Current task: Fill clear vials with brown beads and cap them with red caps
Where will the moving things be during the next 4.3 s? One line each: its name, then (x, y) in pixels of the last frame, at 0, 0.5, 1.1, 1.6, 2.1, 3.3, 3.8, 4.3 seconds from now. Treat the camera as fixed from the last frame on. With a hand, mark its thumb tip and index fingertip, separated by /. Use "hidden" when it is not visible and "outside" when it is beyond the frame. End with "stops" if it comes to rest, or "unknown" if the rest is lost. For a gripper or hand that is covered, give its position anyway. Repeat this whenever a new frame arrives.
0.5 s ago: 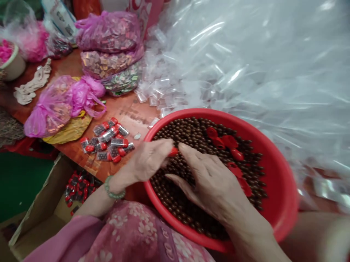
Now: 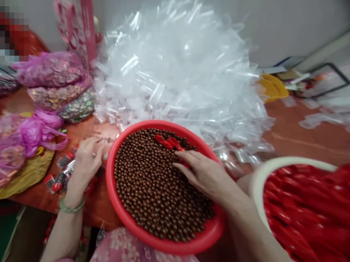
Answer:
left hand: (102, 145)/(101, 141) (126, 128)/(127, 120) unknown
right hand: (175, 162)/(173, 153) (171, 154)/(168, 148) (183, 153)/(180, 148) (182, 156)/(178, 151) (179, 156)/(174, 153) (111, 133)/(115, 133) (100, 131)/(100, 124) (154, 144)/(159, 147)

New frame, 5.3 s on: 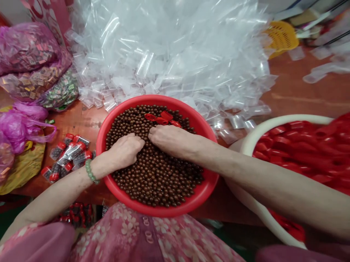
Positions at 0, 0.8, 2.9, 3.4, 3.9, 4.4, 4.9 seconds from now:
clear vial: hidden (125, 139) (138, 142) (135, 146) (142, 154) (140, 156) (138, 159)
clear vial: hidden hidden (158, 124) (159, 133) stops
red hinged cap: hidden hidden hidden (189, 138) (180, 139) (198, 142) (151, 152)
left hand: (133, 150)/(138, 151) (132, 149)/(131, 138) (142, 150)/(138, 135) (145, 157)/(140, 143) (152, 165)/(150, 150) (146, 160)/(151, 151) (144, 163)/(153, 153)
right hand: (155, 139)/(153, 143) (147, 151)/(134, 152) (161, 130)/(155, 123) (190, 124)/(178, 121) (185, 147)/(177, 139) (203, 146)/(197, 138) (153, 148)/(151, 149)

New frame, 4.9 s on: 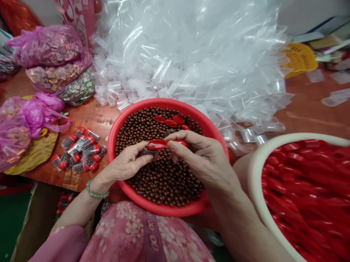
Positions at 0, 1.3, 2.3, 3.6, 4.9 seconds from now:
clear vial: (149, 154) (137, 147) (147, 155) (142, 153) hidden
clear vial: (170, 133) (170, 133) (170, 133) (170, 133) (160, 140)
red hinged cap: (166, 145) (164, 148) (164, 141) (145, 147) hidden
left hand: (155, 158)/(164, 151) (153, 152)/(149, 145) (165, 163)/(158, 159) (158, 156)/(153, 164) (155, 151)/(158, 135)
right hand: (167, 143)/(164, 144) (161, 148)/(165, 145) (161, 143)/(162, 136) (140, 163)/(139, 137) (163, 143)/(158, 136)

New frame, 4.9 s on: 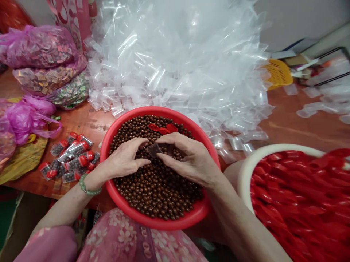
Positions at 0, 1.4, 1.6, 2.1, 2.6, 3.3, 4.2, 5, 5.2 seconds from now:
clear vial: (154, 150) (139, 152) (135, 149) (132, 155) (130, 153) (130, 154) (134, 157) (132, 159) (133, 161)
red hinged cap: (159, 129) (159, 129) (159, 129) (153, 124) (149, 146) (155, 141) (137, 150) (134, 153) (134, 155)
left hand: (149, 161)/(152, 144) (144, 160)/(153, 146) (144, 159)/(148, 150) (142, 160)/(145, 155) (150, 154)/(143, 153) (146, 158)/(142, 153) (148, 163)/(142, 164) (151, 168)/(139, 169) (152, 172)/(142, 170)
right hand: (157, 154)/(152, 147) (145, 160)/(155, 162) (154, 151)/(159, 151) (153, 129)/(151, 127) (151, 131)/(150, 129) (154, 146)/(149, 133) (141, 153)/(133, 144) (129, 171)/(131, 145) (132, 169)/(131, 148)

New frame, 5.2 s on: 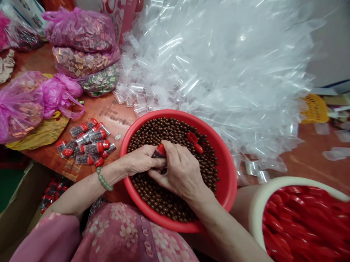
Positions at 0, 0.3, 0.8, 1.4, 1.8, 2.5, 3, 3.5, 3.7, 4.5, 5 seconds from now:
red hinged cap: (161, 149) (159, 150) (166, 144) hidden hidden hidden hidden hidden hidden hidden hidden
clear vial: hidden hidden hidden hidden hidden hidden (147, 106) (161, 141) (162, 151) (156, 154) (157, 146)
clear vial: hidden hidden hidden hidden hidden hidden hidden (179, 144) (177, 155) (181, 160) (188, 158)
left hand: (180, 168)/(164, 166) (179, 170)/(162, 166) (169, 136)/(168, 157) (110, 129)/(108, 139) (127, 118)/(126, 117) (145, 114)/(146, 116) (148, 110)/(146, 97) (166, 151)/(173, 127) (157, 157)/(165, 145) (155, 154)/(158, 149) (158, 154)/(161, 145)
right hand: (152, 163)/(158, 142) (149, 164)/(155, 143) (147, 162)/(160, 137) (191, 141)/(190, 138) (201, 125)/(196, 126) (193, 116)/(197, 116) (208, 118)/(213, 108) (174, 150)/(167, 138) (182, 159)/(174, 152) (182, 165)/(176, 164) (180, 165)/(177, 155)

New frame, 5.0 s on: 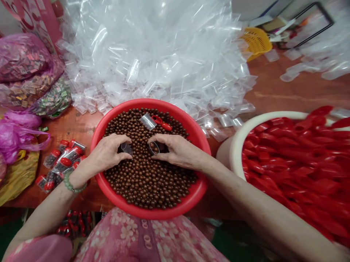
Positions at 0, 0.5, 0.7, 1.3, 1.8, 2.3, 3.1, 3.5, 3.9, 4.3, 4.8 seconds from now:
red hinged cap: (162, 123) (162, 123) (162, 123) (162, 123) (162, 123) (162, 123) (160, 124) (142, 143) (140, 138) (138, 136) (123, 138)
clear vial: (126, 148) (131, 148) (132, 148) (139, 148) (132, 152) (132, 160) (118, 149) (125, 159) (122, 155) (115, 154) (121, 155)
left hand: (130, 156)/(131, 145) (131, 151)/(133, 155) (130, 154)/(138, 155) (143, 160)/(144, 147) (140, 161)/(143, 155) (138, 168)/(146, 161) (129, 151)/(129, 147) (130, 160)/(135, 154) (130, 160)/(135, 153) (126, 159)/(129, 152) (129, 165)/(134, 152)
right hand: (153, 156)/(148, 148) (154, 154)/(151, 147) (158, 153)/(152, 147) (155, 153)/(154, 149) (163, 151)/(151, 142) (135, 162)/(135, 163) (166, 130)/(164, 128) (150, 149)/(147, 150) (141, 146)/(140, 137) (137, 140)/(140, 134) (123, 142)/(121, 135)

